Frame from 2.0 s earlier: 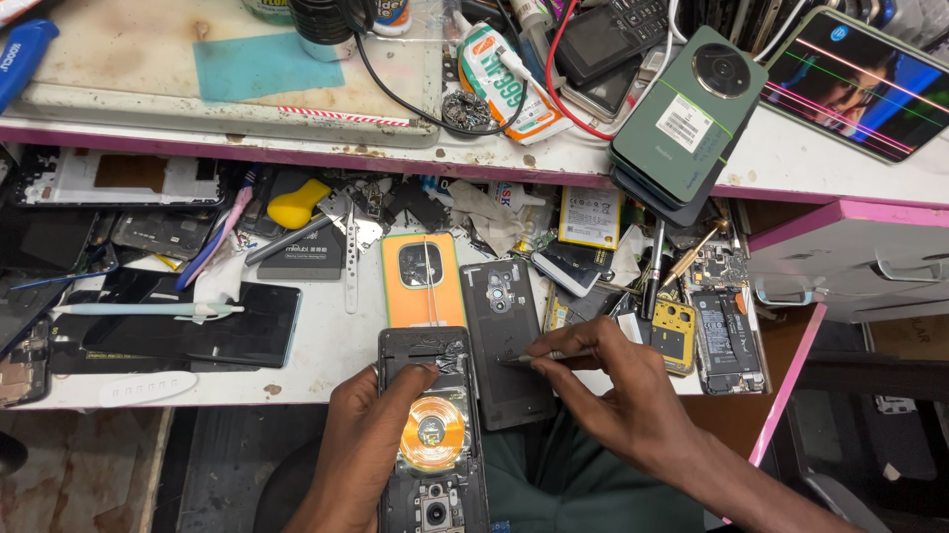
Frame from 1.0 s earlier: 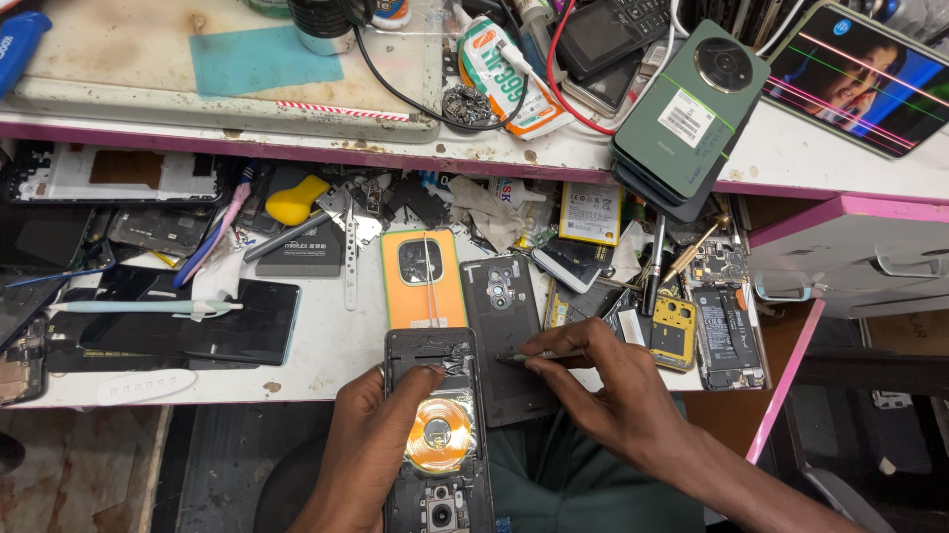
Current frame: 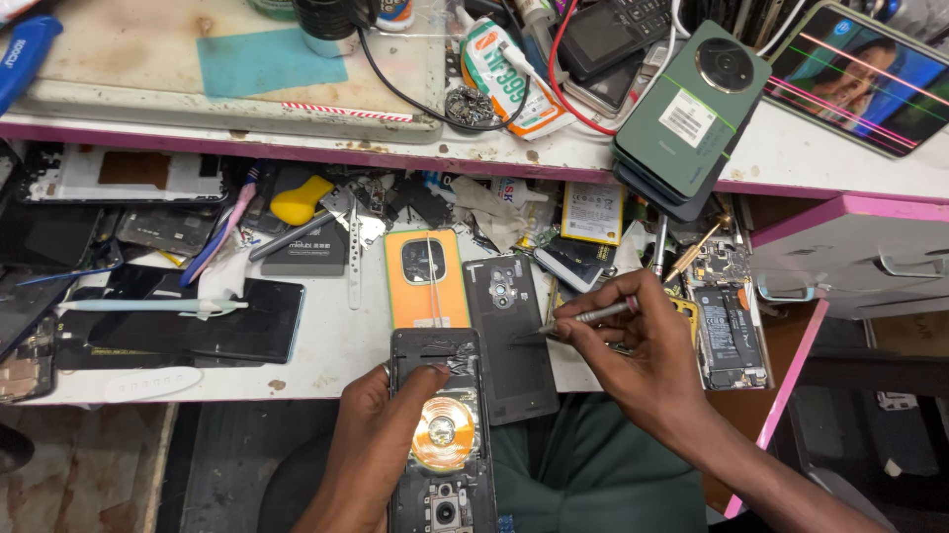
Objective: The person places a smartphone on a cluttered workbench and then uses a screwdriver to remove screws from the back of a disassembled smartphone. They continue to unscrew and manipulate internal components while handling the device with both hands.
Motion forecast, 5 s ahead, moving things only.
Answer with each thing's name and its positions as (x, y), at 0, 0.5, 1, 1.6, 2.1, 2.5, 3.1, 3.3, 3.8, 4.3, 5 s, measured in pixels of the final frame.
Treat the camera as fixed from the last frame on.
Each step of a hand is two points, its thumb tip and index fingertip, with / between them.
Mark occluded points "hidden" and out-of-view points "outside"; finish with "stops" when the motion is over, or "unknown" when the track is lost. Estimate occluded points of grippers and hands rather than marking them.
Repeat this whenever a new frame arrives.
opened black smartphone with orange coil: (442, 437) (438, 437) (452, 444) (454, 447) (456, 448) (454, 449) (453, 452) (455, 455) (458, 459) (461, 463) (446, 448)
silver screwdriver with red cap: (586, 317) (584, 315) (589, 310) (590, 314) (590, 315) (588, 315) (587, 322) (586, 345) (580, 371) (579, 384) (536, 384)
left hand: (440, 371)/(452, 381) (437, 368)/(450, 383) (457, 385)/(469, 392) (462, 388)/(471, 394) (460, 389)/(472, 397) (459, 391)/(469, 397) (461, 393)/(475, 400) (465, 390)/(474, 398) (471, 402)/(474, 408) (477, 412)/(483, 406) (459, 410)/(463, 394)
right hand: (568, 323)/(594, 302) (570, 323)/(596, 300) (590, 304)/(614, 290) (584, 313)/(607, 293) (583, 316)/(604, 295) (583, 318)/(605, 296) (578, 333)/(607, 306) (576, 356)/(603, 326) (559, 387)/(586, 354) (543, 400)/(569, 360) (549, 421)/(557, 392)

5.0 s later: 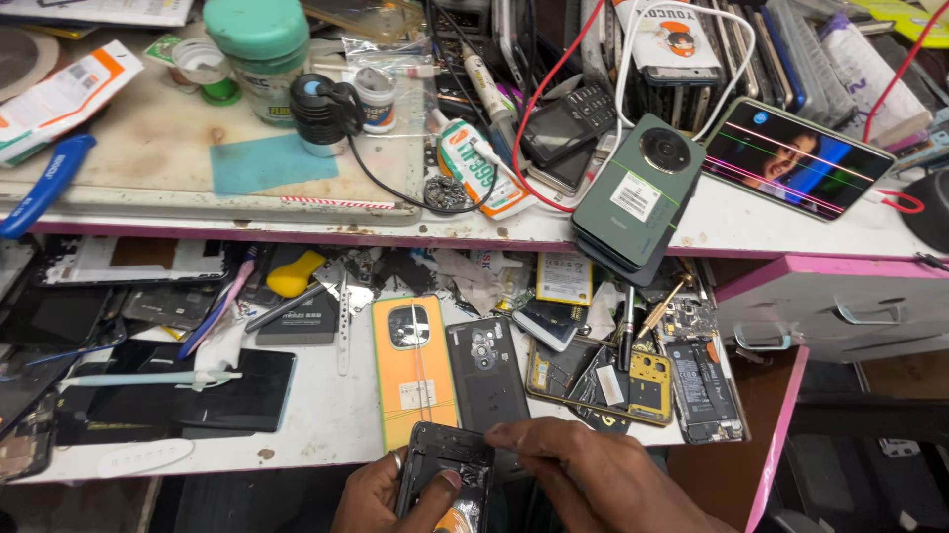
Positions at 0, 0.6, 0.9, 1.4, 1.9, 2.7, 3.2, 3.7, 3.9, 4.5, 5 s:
opened black smartphone with orange coil: (440, 511) (429, 528) (431, 531) outside outside (428, 526) (417, 530) outside stops
silver screwdriver with red cap: (516, 440) (527, 441) (519, 448) (563, 429) (575, 371) (552, 388) (533, 387) (530, 385) (530, 387) (540, 380) (545, 376)
left hand: (452, 471)/(456, 454) (434, 483)/(443, 462) (439, 464)/(448, 471) (433, 463)/(452, 470) (441, 471)/(455, 477) (430, 460)/(445, 466) (420, 456)/(428, 481) (426, 455)/(434, 480) (426, 455)/(435, 475) (427, 453)/(434, 480) (428, 450)/(435, 483)
right hand: (530, 476)/(534, 447) (518, 461)/(522, 419) (511, 468)/(543, 440) (547, 436)/(591, 397) (569, 368)/(595, 335) (536, 397)/(555, 359) (519, 401)/(525, 378) (520, 397)/(527, 371) (521, 396)/(528, 371) (527, 391)/(538, 373) (535, 380)/(552, 358)

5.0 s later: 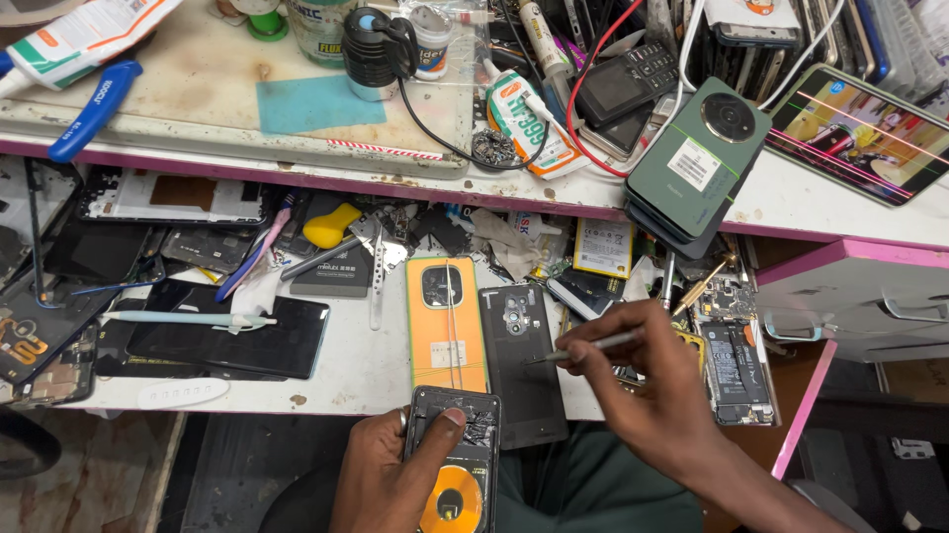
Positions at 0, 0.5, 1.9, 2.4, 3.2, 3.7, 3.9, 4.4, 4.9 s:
opened black smartphone with orange coil: (451, 493) (448, 493) (478, 518) (479, 521) (480, 524) (481, 529) (482, 529) (483, 531) (486, 523)
silver screwdriver with red cap: (589, 346) (582, 376) (559, 418) (556, 421) (555, 420) (519, 465) (529, 464) (533, 456) (568, 441)
left hand: (461, 410)/(465, 443) (456, 413)/(468, 434) (495, 461)/(500, 473) (495, 463)/(497, 477) (498, 469)/(496, 486) (492, 471)/(479, 487) (496, 471)/(503, 481) (497, 475)/(487, 497) (509, 483)/(493, 504)
right hand: (578, 350)/(598, 329) (580, 381)/(593, 353) (557, 433)/(571, 395) (556, 438)/(569, 398) (552, 440)/(564, 397) (519, 503)/(548, 463) (513, 491)/(530, 450) (536, 497)/(536, 452) (513, 488)/(529, 457)

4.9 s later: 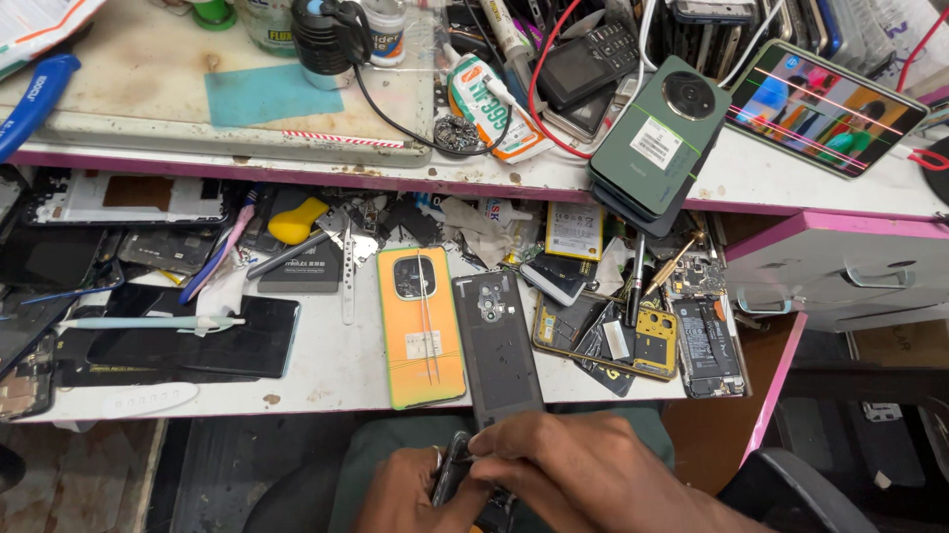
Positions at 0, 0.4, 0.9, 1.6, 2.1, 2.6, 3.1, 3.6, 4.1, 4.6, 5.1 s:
opened black smartphone with orange coil: (466, 515) (471, 510) (473, 517) (472, 522) (472, 523) (508, 525) (486, 511) (488, 523) (510, 528) stops
silver screwdriver with red cap: (535, 428) (561, 414) (539, 437) (532, 435) (527, 442) (551, 425) (554, 426) (544, 425) (598, 369) (557, 444) (541, 464)
left hand: (486, 474)/(472, 496) (476, 462)/(477, 482) (510, 498)/(494, 504) (499, 501)/(488, 488) (509, 502)/(495, 472) (505, 475)/(508, 456) (462, 440)/(493, 454) (464, 439)/(489, 459) (482, 450)/(506, 445) (490, 479)/(508, 439) (483, 472)/(500, 424)
right hand: (483, 480)/(496, 448) (542, 405)/(555, 380) (495, 482)/(487, 469) (487, 478)/(491, 479) (478, 481)/(489, 484) (513, 465)/(515, 464) (502, 477)/(520, 465) (497, 467)/(505, 456) (617, 313)/(607, 300) (544, 454)/(577, 406) (525, 484)/(538, 436)

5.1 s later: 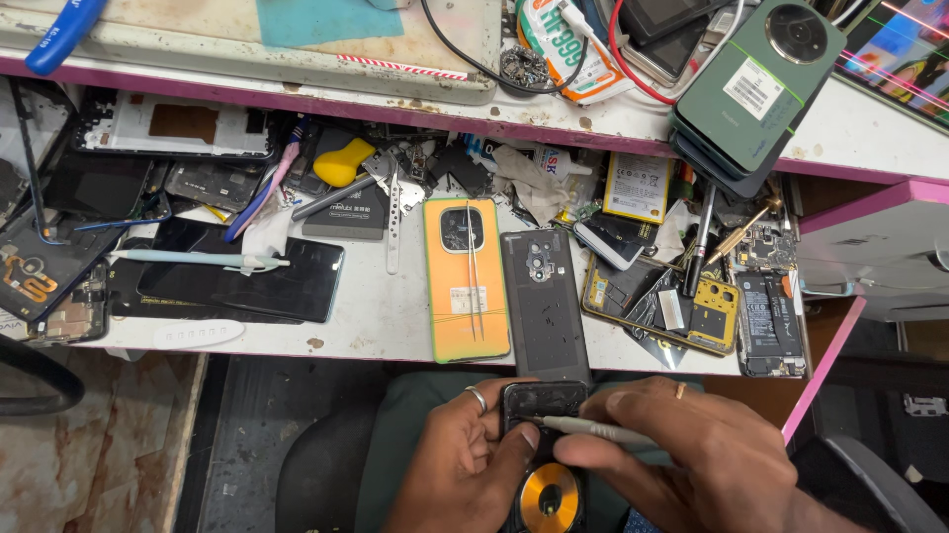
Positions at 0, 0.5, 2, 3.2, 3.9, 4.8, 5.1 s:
opened black smartphone with orange coil: (550, 487) (547, 489) (551, 490) (554, 496) (554, 511) (545, 510) (540, 517)
silver screwdriver with red cap: (601, 431) (596, 407) (619, 401) (596, 349) (609, 344) (634, 370) (622, 375)
left hand: (531, 432)/(550, 386) (531, 436)/(543, 396) (532, 435)/(546, 400) (535, 402)/(556, 411) (545, 430)/(571, 435) (541, 433)/(558, 431) (538, 442)/(556, 440)
right hand: (580, 449)/(600, 402) (573, 439)/(595, 386) (617, 413)/(640, 378) (623, 339)/(611, 301) (641, 326)/(622, 296) (637, 370)/(645, 332) (625, 377)/(636, 343)

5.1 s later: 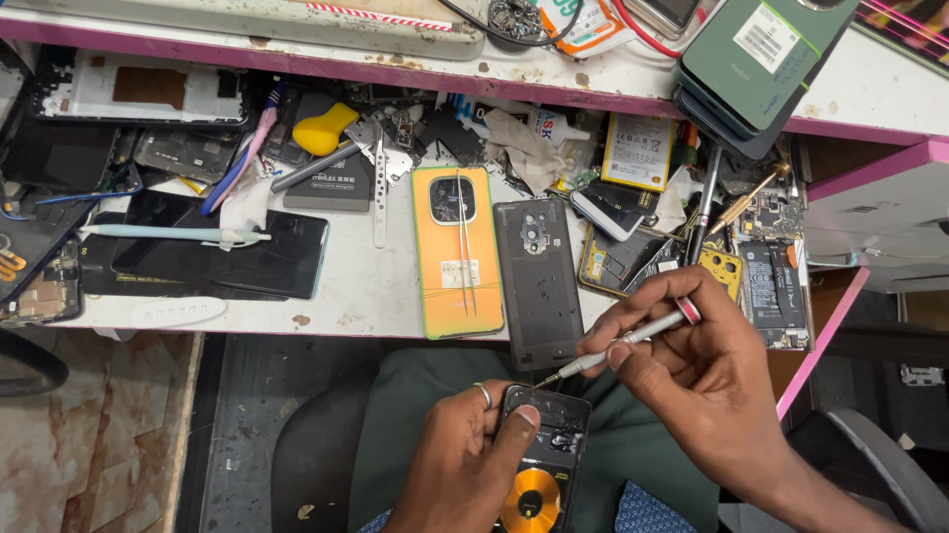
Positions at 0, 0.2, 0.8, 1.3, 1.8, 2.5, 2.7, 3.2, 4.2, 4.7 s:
opened black smartphone with orange coil: (534, 489) (534, 493) (535, 490) (535, 491) (534, 489) (535, 494) (532, 494) (536, 495) (537, 488) (526, 427)
silver screwdriver with red cap: (620, 345) (615, 345) (609, 346) (615, 378) (611, 376) (579, 397) (569, 404) (584, 404) (590, 394) (679, 399)
left hand: (532, 414)/(550, 411) (537, 417)/(553, 413) (533, 413)/(548, 409) (534, 415)/(547, 412) (530, 415)/(546, 403) (531, 419)/(538, 407) (529, 419)/(537, 423) (530, 423)/(536, 416) (529, 416)/(535, 409) (495, 341)/(521, 325)
right hand: (623, 347)/(635, 312) (619, 349)/(630, 313) (612, 351)/(619, 311) (608, 391)/(626, 345) (608, 386)/(627, 343) (574, 438)/(575, 392) (573, 437)/(588, 396) (572, 430)/(585, 391) (569, 413)/(611, 385) (620, 293)/(608, 305)

